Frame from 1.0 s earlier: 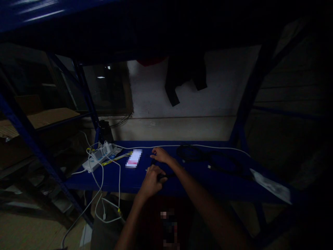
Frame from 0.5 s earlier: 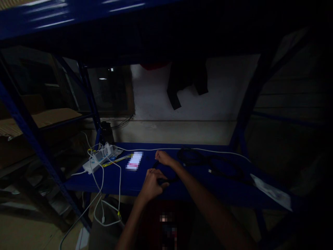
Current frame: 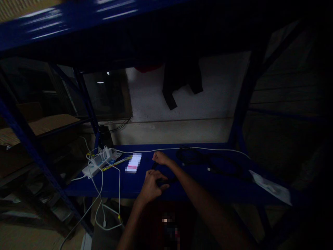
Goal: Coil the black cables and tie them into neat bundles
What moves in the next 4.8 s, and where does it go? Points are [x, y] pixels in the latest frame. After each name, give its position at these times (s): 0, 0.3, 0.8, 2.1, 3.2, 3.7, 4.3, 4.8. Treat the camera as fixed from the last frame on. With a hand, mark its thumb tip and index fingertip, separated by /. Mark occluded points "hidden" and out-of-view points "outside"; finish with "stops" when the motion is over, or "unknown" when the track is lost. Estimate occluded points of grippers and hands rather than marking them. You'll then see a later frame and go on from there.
left hand: [169, 185]/[169, 180] [165, 173]/[165, 173] [161, 163]/[162, 160] [161, 164]/[163, 164] stops
right hand: [153, 159]/[154, 159] [161, 157]/[159, 156] [165, 159]/[163, 159] [165, 163]/[164, 162] stops

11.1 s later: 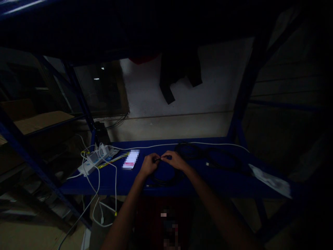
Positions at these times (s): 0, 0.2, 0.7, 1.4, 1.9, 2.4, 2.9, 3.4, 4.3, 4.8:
left hand: [158, 161]/[161, 159] [157, 162]/[161, 159] [158, 161]/[160, 160] [159, 161]/[160, 160] [158, 159]/[160, 160] [160, 159]/[161, 158] [163, 174]/[162, 173] [161, 170]/[162, 172] [163, 171]/[163, 171] [156, 171]/[157, 172]
right hand: [162, 158]/[161, 158] [162, 158]/[161, 159] [162, 159]/[160, 158] [160, 160]/[160, 159] [160, 161]/[161, 160] [163, 159]/[163, 160] [162, 157]/[162, 158] [166, 162]/[164, 156] [174, 221]/[173, 222] [175, 217]/[172, 215]

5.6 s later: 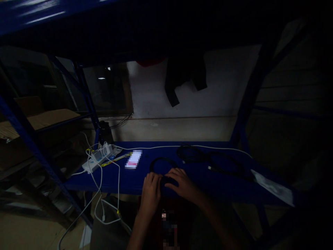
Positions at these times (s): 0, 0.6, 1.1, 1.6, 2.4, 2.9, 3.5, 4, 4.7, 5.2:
left hand: [159, 180]/[164, 178] [166, 171]/[168, 172] [167, 173]/[169, 174] [167, 174]/[169, 173] [167, 174]/[169, 173] [166, 174]/[170, 174] [170, 177]/[171, 177] stops
right hand: [166, 185]/[164, 178] [167, 179]/[167, 179] [168, 177]/[168, 178] [168, 176]/[167, 176] [169, 176]/[168, 176] [167, 182]/[166, 178] stops

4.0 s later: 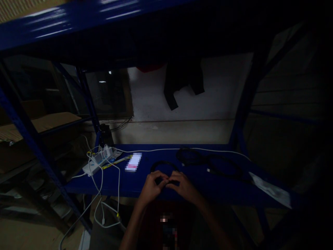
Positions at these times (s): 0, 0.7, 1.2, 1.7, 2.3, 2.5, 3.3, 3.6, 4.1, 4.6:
left hand: [169, 179]/[169, 179] [168, 179]/[170, 180] [168, 180]/[170, 181] [168, 178]/[169, 179] [168, 179]/[168, 179] [168, 181]/[169, 181] [169, 184]/[168, 181] [169, 185]/[169, 182] stops
right hand: [166, 184]/[167, 184] [166, 185]/[168, 184] [166, 184]/[168, 184] [168, 180]/[166, 179] [169, 178]/[168, 180] [169, 179]/[168, 181] [168, 182]/[168, 184] [168, 181]/[169, 183] [168, 177]/[169, 180] [162, 166]/[162, 164]

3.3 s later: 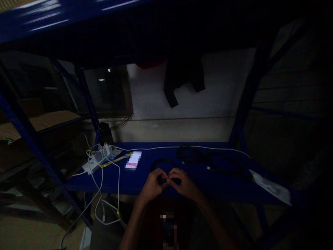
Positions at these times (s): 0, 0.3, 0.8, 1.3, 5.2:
right hand: [168, 180]/[168, 182] [168, 178]/[169, 181] [168, 175]/[169, 177] [162, 164]/[162, 162] [166, 157]/[163, 157]

